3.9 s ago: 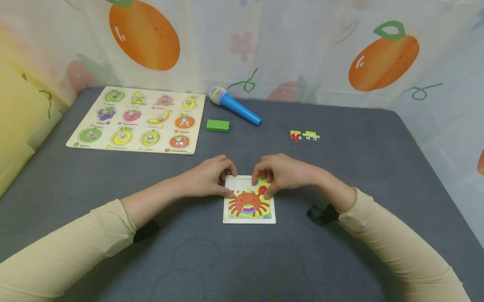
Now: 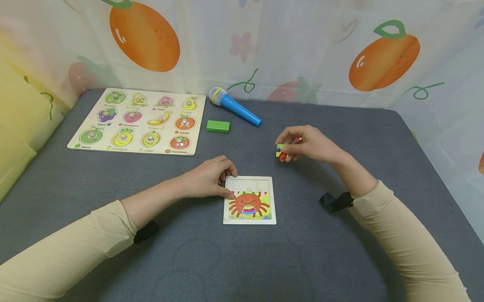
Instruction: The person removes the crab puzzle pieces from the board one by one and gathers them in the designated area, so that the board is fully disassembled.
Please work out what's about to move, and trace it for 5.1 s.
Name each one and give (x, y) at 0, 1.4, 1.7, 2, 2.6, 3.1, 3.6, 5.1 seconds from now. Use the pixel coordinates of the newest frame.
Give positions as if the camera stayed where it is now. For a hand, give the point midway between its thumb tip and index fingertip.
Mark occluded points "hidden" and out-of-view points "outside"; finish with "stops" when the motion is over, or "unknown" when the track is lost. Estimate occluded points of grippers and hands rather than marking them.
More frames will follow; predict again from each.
corner puzzle piece with red crab claw: (281, 153) (332, 132) (330, 138) stops
right hand: (275, 147) (327, 129) (326, 134) (324, 136) (324, 135) (317, 127) (279, 139) (235, 197)

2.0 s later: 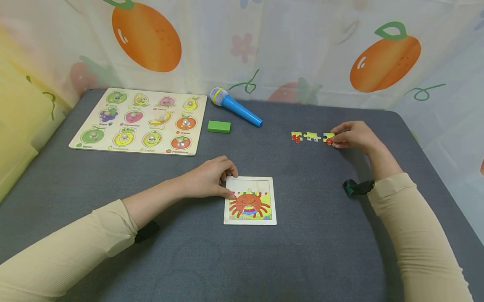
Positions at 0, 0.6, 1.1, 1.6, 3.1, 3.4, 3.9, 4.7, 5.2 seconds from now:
right hand: (325, 136) (325, 136) (318, 127) (279, 140) (236, 197) stops

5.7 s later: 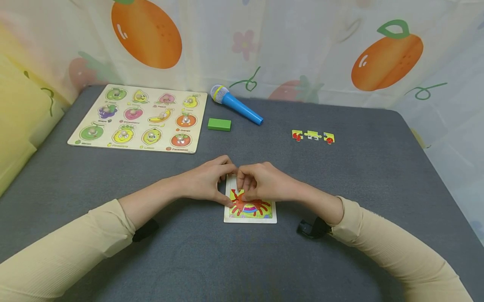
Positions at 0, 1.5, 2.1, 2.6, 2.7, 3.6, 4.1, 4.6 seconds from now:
edge puzzle piece with crab arm and cheek: (237, 195) (238, 195) (240, 189) (262, 163) (266, 159) (294, 148) (299, 148) (299, 148)
right hand: (237, 194) (237, 194) (240, 186) (262, 163) (266, 159) (293, 146) (298, 145) (297, 146)

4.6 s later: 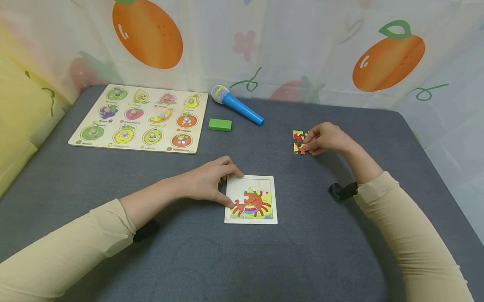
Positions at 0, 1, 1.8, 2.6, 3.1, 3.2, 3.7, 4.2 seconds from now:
right hand: (298, 146) (296, 141) (265, 155) (250, 181) (250, 192) (250, 193) stops

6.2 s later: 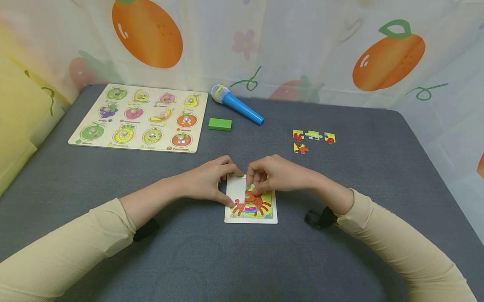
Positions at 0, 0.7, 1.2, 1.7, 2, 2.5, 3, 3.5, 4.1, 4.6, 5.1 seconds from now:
puzzle piece with crab face: (251, 194) (259, 182) (273, 165) (293, 150) (302, 147) (315, 148) stops
right hand: (247, 190) (256, 175) (269, 159) (289, 143) (297, 140) (310, 141) (311, 144) (309, 144) (309, 145) (308, 140) (296, 142)

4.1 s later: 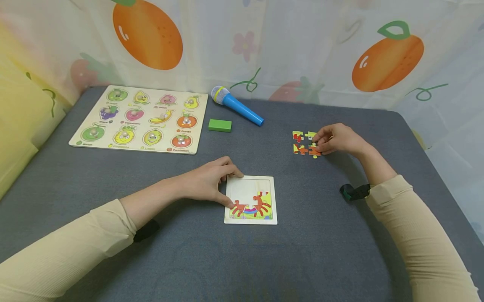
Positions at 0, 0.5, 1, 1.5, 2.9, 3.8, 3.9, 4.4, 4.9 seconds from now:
right hand: (308, 145) (308, 140) (296, 143) (280, 153) (256, 196) (258, 200) stops

